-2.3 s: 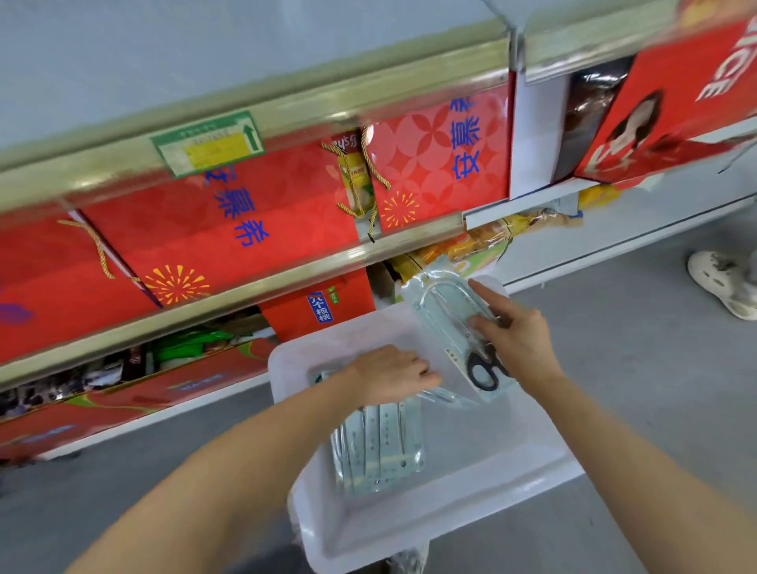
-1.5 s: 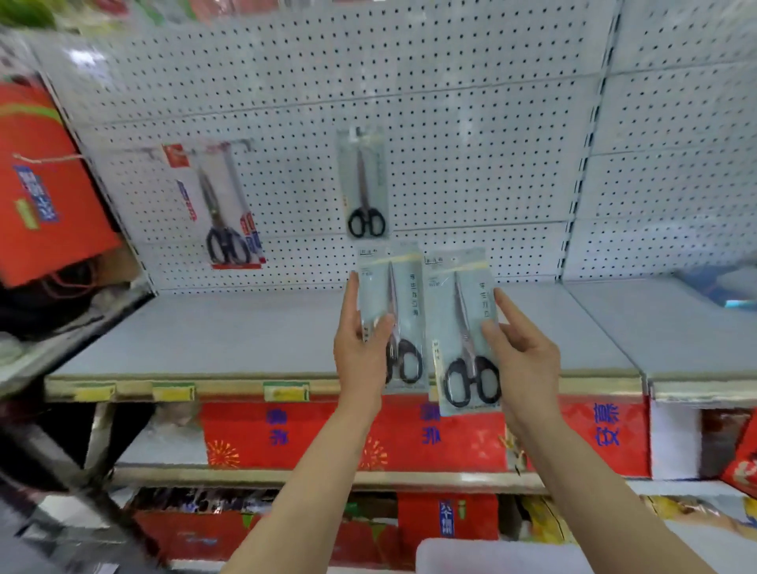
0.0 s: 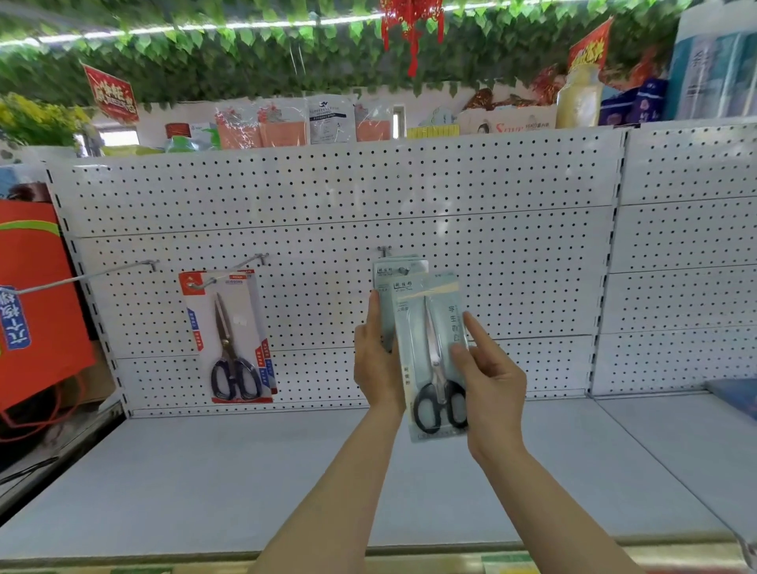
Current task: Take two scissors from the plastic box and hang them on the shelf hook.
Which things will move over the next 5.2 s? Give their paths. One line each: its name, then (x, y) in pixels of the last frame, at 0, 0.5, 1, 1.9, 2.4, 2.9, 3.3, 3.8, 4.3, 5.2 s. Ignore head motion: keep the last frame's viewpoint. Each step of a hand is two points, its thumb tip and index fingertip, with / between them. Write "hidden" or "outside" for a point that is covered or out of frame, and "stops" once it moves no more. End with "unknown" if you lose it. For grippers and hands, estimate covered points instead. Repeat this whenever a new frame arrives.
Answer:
scissors in pale green pack: (432, 356) (412, 336) (409, 324) (387, 287) stops
scissors in pale green pack: hidden hidden hidden outside outside outside outside outside outside (452, 422)
scissors in pale green pack: hidden hidden hidden hidden hidden hidden outside outside outside (559, 479)
right hand: (454, 344)/(466, 311) (427, 329)/(441, 300) (423, 321)/(430, 298) (590, 496)/(607, 442) outside outside outside outside outside (528, 448)/(587, 386)

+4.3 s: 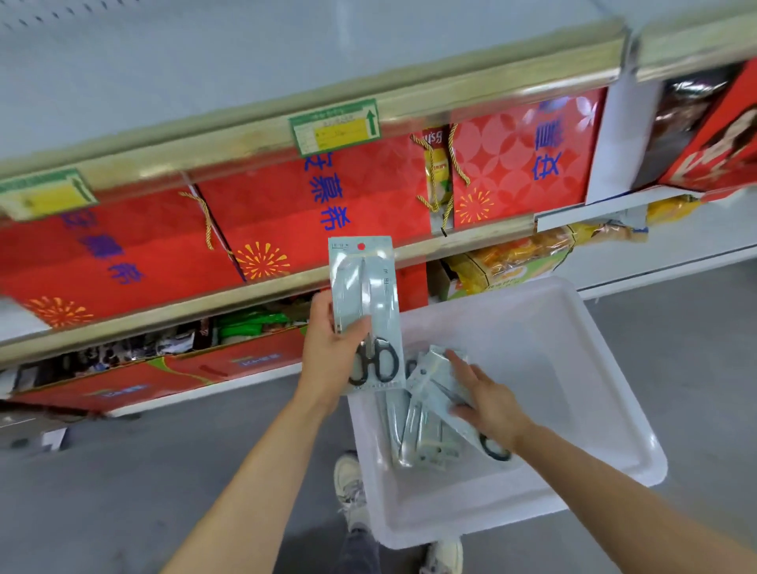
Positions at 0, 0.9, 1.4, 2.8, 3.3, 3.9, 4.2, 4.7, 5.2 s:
scissors in pale green pack: hidden hidden hidden hidden hidden (443, 436) (443, 436) (447, 404) (459, 392)

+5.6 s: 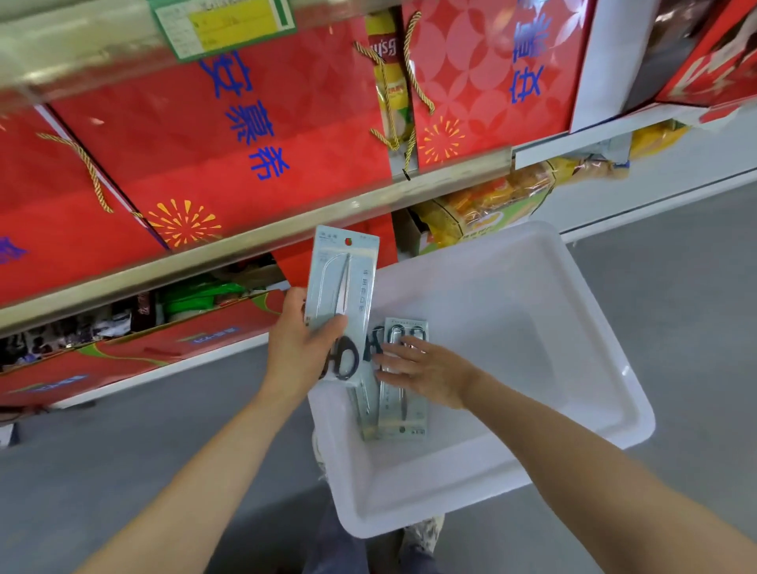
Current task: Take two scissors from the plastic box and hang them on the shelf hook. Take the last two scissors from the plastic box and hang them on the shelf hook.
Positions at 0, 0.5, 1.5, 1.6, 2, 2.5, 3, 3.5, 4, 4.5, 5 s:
scissors in pale green pack: (341, 304) (256, 312) hidden hidden hidden hidden hidden hidden hidden hidden hidden
scissors in pale green pack: (403, 376) (438, 399) hidden hidden hidden hidden hidden hidden hidden hidden hidden
left hand: (343, 313)/(326, 297) (283, 316)/(214, 251) unknown
right hand: (429, 387)/(395, 370) (457, 428)/(418, 372) unknown

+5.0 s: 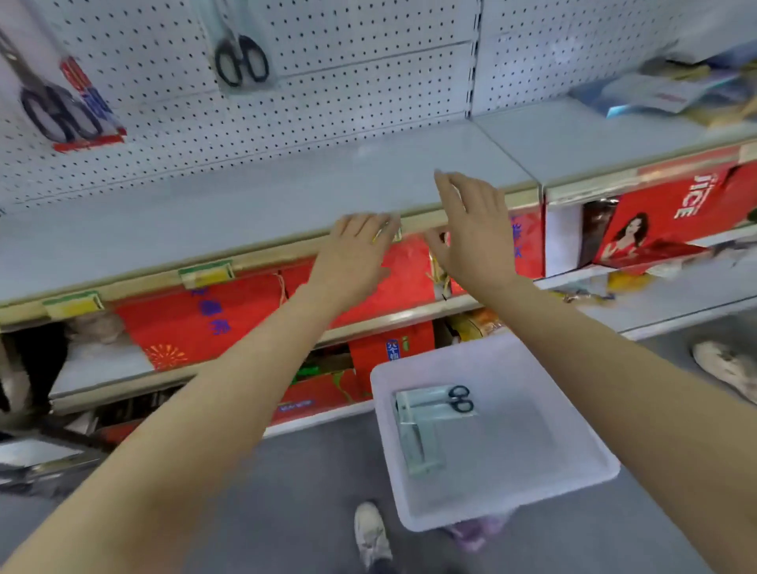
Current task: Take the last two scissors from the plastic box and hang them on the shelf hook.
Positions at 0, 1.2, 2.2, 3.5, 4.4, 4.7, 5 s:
scissors in pale green pack: (418, 438) (418, 438) (465, 394) outside outside hidden hidden
scissors in pale green pack: (435, 402) (463, 422) (510, 389) outside outside outside outside
left hand: (382, 277)/(389, 222) (447, 397)/(453, 400) (448, 397)/(451, 389) outside outside outside outside
right hand: (431, 231)/(443, 176) (471, 434)/(466, 394) (514, 389)/(526, 360) (292, 8)/outside (252, 7)/outside outside outside

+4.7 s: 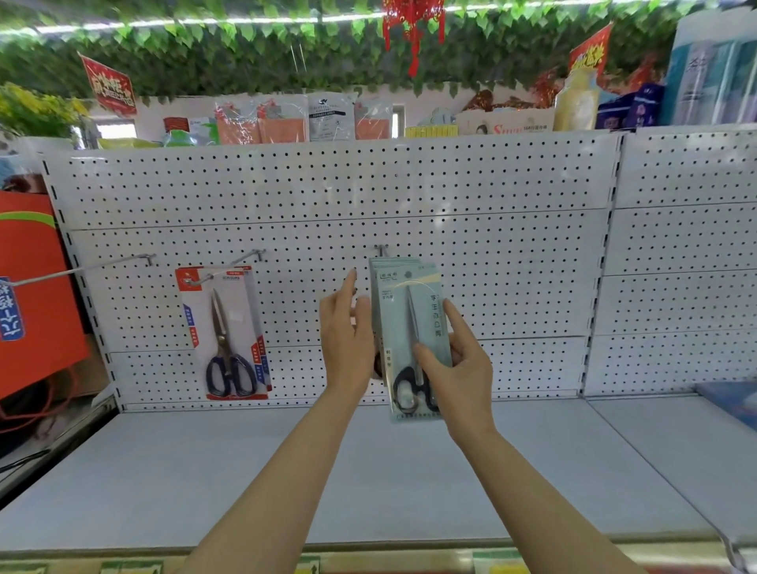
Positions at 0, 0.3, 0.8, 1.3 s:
scissors in pale green pack: (415, 344) (405, 339) (403, 327) (401, 327)
left hand: (362, 295)/(353, 268) (408, 298)/(382, 259) (404, 307)/(379, 261) (395, 306)/(366, 254)
right hand: (420, 344)/(446, 298) (407, 339)/(436, 302) stops

